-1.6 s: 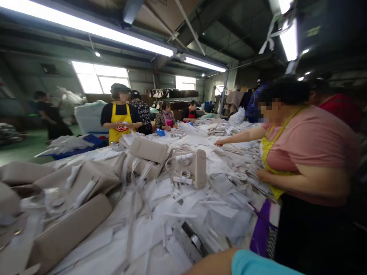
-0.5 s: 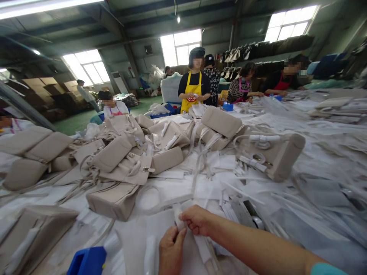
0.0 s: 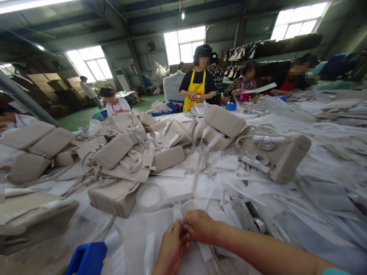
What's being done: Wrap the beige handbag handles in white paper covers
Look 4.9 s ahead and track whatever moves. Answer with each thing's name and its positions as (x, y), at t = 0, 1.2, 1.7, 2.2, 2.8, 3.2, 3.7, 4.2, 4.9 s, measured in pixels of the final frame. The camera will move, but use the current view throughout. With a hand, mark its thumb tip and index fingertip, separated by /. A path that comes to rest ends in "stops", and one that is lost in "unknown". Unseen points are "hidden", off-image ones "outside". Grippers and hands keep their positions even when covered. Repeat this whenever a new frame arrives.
beige handbag: (172, 248) (176, 234) (176, 241) (176, 247) (180, 263) outside outside (170, 265) (171, 259)
left hand: (182, 219)/(184, 224) (176, 204)/(178, 208) (104, 141)/(111, 143) (181, 215)/(184, 221) (186, 225)/(188, 231) (188, 240)/(188, 251) (191, 255)/(193, 268) (194, 247)/(195, 262) (195, 246)/(196, 255)
right hand: (185, 224)/(188, 228) (207, 248)/(207, 244) (170, 210)/(171, 209) (186, 222)/(189, 225) (210, 268)/(210, 266) outside outside (221, 247)/(218, 247) (214, 218)/(215, 208)

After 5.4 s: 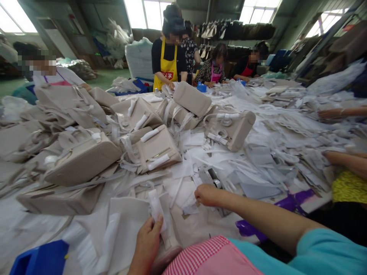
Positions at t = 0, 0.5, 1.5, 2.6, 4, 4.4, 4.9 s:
beige handbag: (139, 235) (138, 230) (139, 227) (136, 233) (137, 237) (127, 247) (123, 253)
white paper cover: hidden hidden (186, 193) (184, 192) (153, 214) (155, 212) (155, 211)
left hand: (163, 215)/(163, 226) (161, 217)/(162, 224) (162, 216)/(162, 219) (161, 217)/(162, 219) (159, 218)/(163, 216) (158, 219)/(160, 221) (154, 223)/(158, 225)
right hand: (200, 200)/(199, 200) (196, 197)/(190, 186) (199, 202)/(198, 196) (198, 188)/(193, 181) (164, 210)/(163, 214) (163, 221)/(156, 225) (159, 220)/(154, 227)

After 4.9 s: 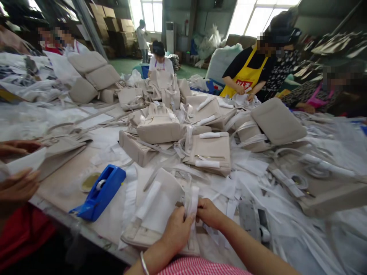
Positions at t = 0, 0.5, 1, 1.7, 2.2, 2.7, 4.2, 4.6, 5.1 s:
white paper cover: (193, 202) (196, 202) (200, 205) (198, 205) (195, 206) (195, 207) (188, 210) stops
left hand: (192, 213)/(192, 217) (193, 216)/(192, 222) (198, 221)/(194, 219) (197, 216)/(192, 227) (194, 214)/(192, 226) (196, 215)/(191, 230) (194, 214)/(190, 225) (194, 214)/(192, 224) (195, 214)/(189, 225)
right hand: (195, 214)/(189, 216) (190, 217)/(187, 210) (196, 219)/(190, 212) (197, 207)/(198, 207) (202, 217)/(198, 213) (213, 224)/(205, 220) (185, 207)/(181, 207) (187, 208)/(188, 209) (188, 208)/(186, 208)

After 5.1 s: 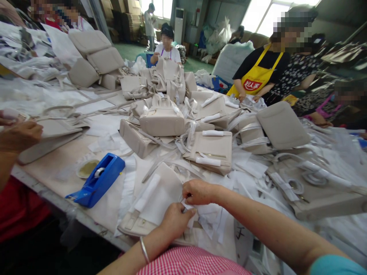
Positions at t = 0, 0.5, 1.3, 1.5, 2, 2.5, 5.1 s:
beige handbag: (158, 206) (158, 205) (158, 205) (158, 205) (158, 206) (158, 205) (175, 205)
left hand: (194, 209)/(187, 219) (193, 208)/(189, 218) (194, 207)/(192, 213) (193, 208)/(191, 215) (194, 209)/(191, 214) (195, 211)/(194, 215) (196, 206)/(192, 207)
right hand: (187, 203)/(185, 203) (185, 206)/(188, 205) (189, 211)/(191, 210) (188, 206)/(191, 207) (187, 205)/(188, 205) (189, 211)/(190, 208) unknown

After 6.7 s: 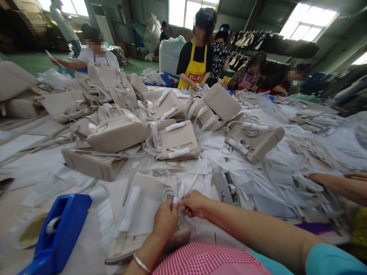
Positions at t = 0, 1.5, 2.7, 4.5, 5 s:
beige handbag: (149, 219) (152, 223) (148, 221) (122, 212) (147, 218)
white paper cover: (175, 201) (176, 205) (173, 194) (164, 189) (177, 195)
left hand: (175, 203)/(177, 206) (177, 212)/(174, 200) (118, 183)/(123, 182) unknown

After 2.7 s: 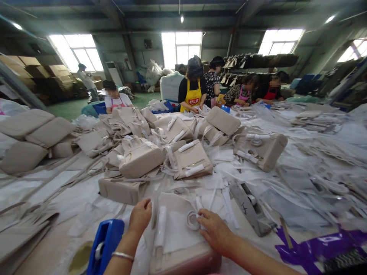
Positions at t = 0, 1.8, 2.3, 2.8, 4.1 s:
beige handbag: (182, 235) (170, 218) (186, 227) (193, 239) (189, 240)
white paper cover: (200, 208) (196, 198) (205, 205) (210, 221) (212, 221)
right hand: (204, 232)/(196, 223) (166, 234)/(148, 213) (155, 217)/(152, 220) (168, 183)/(164, 189) (180, 256)/(185, 258)

